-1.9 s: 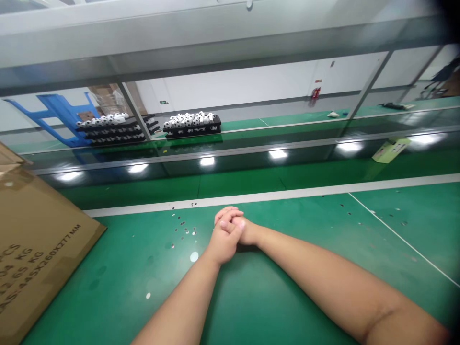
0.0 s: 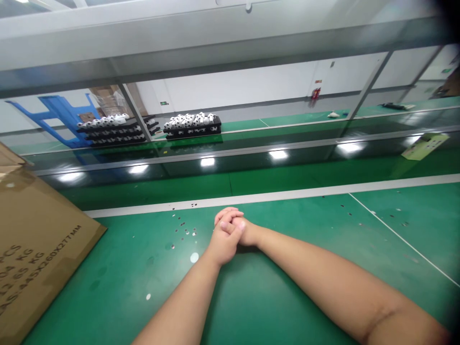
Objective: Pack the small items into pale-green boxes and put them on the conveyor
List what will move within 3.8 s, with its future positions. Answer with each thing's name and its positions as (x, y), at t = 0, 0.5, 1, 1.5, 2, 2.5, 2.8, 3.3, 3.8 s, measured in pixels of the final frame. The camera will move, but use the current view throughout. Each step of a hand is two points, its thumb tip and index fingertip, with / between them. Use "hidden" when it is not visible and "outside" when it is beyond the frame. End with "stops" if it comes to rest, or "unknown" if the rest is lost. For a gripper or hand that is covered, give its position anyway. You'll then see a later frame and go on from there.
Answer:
right hand: (219, 227)/(217, 226) (219, 226)/(217, 226) (219, 226)/(218, 227) (220, 227)/(218, 227) (220, 226)/(218, 226) (219, 227)/(217, 227) (220, 227)/(218, 226) (220, 226)/(217, 226) (220, 227)/(211, 216)

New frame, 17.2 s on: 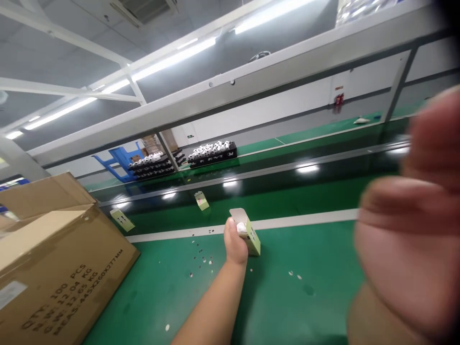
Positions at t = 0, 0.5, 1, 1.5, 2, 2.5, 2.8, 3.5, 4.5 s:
small pale-green box: (247, 236) hidden (262, 216) (241, 211) (241, 219) (239, 225) (237, 232) (302, 204) (302, 204)
small pale-green box: (202, 200) (202, 200) (202, 200) (202, 200) (202, 200) (202, 200) (202, 200) (228, 197) (196, 257)
left hand: (230, 220)/(241, 223) (252, 234)/(266, 232) (253, 215)/(252, 205) (258, 221)/(254, 216) (252, 216)/(256, 218) (250, 218)/(254, 217) (243, 225)/(237, 216) (244, 246)/(241, 234) (227, 239)/(230, 231)

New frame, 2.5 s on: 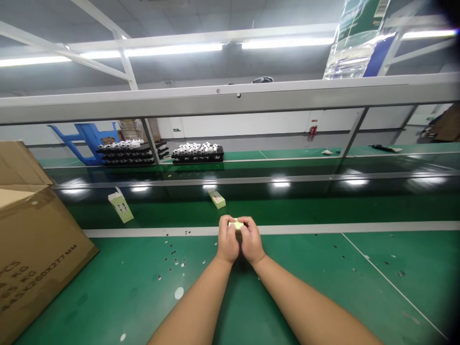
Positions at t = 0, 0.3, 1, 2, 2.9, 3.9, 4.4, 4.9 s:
small pale-green box: (236, 229) (229, 237) (327, 219) stops
small pale-green box: (217, 199) (217, 199) (218, 200) (178, 261) (178, 283) (162, 281) (162, 281) (244, 207)
left hand: (231, 224)/(235, 223) (224, 230)/(219, 221) (221, 251)/(220, 239) (207, 243)/(211, 235) (200, 249)/(208, 250) (200, 248)/(206, 248) (201, 253)/(205, 251) (212, 244)/(211, 234)
right hand: (243, 225)/(239, 222) (238, 230)/(239, 215) (237, 201)/(238, 194) (218, 241)/(209, 238) (219, 248)/(209, 249) (209, 267)/(203, 251) (211, 268)/(199, 256) (253, 204)/(254, 193)

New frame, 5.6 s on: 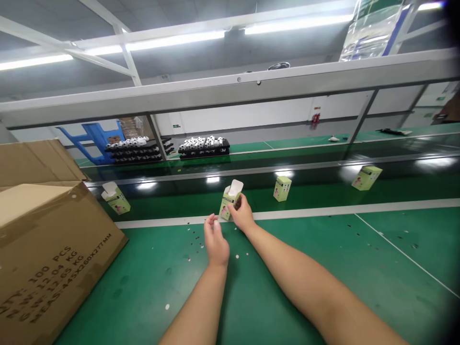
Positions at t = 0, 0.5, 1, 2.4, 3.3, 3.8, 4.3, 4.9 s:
small pale-green box: (229, 202) (230, 236) (235, 241) (231, 241) (256, 188) stops
small pale-green box: (116, 199) (116, 199) (116, 199) (116, 199) (116, 199) (116, 199) (166, 198) (193, 208)
left hand: (215, 222)/(214, 215) (222, 224)/(228, 217) (222, 226)/(230, 228) (224, 224)/(228, 224) (231, 222)/(227, 215) (221, 220)/(228, 220) unknown
right hand: (230, 204)/(235, 192) (236, 218)/(228, 219) (238, 220)/(234, 223) (231, 224)/(232, 224) (256, 193)/(259, 178) (204, 198)/(205, 183) (184, 199)/(185, 194) (217, 197)/(222, 187)

